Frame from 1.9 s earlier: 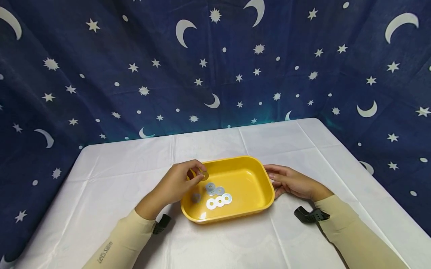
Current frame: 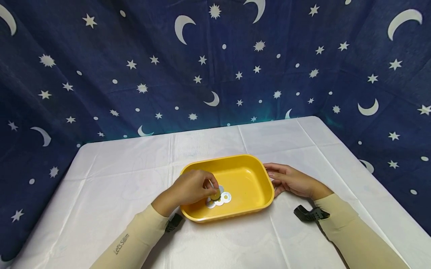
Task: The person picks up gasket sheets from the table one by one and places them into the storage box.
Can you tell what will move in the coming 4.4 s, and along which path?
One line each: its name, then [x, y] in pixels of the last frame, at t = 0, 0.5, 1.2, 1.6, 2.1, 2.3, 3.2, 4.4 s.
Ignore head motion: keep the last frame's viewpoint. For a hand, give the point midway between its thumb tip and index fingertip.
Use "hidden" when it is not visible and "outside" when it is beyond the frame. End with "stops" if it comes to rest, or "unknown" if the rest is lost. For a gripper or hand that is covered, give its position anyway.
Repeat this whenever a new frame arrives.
round metal washer: [215, 195] [213, 203] [209, 209] stops
left hand: [217, 193] [216, 202] [213, 208] [214, 206] [212, 189] [201, 182] [169, 173] [178, 198]

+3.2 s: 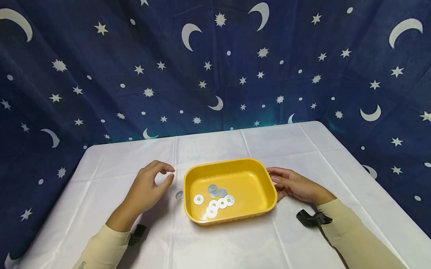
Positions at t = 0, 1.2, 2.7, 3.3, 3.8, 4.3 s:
round metal washer: [180, 196] [180, 196] [179, 199] [174, 193] [182, 175] [205, 178]
left hand: [174, 175] [182, 200] [179, 200] [173, 193] [182, 176] [205, 179]

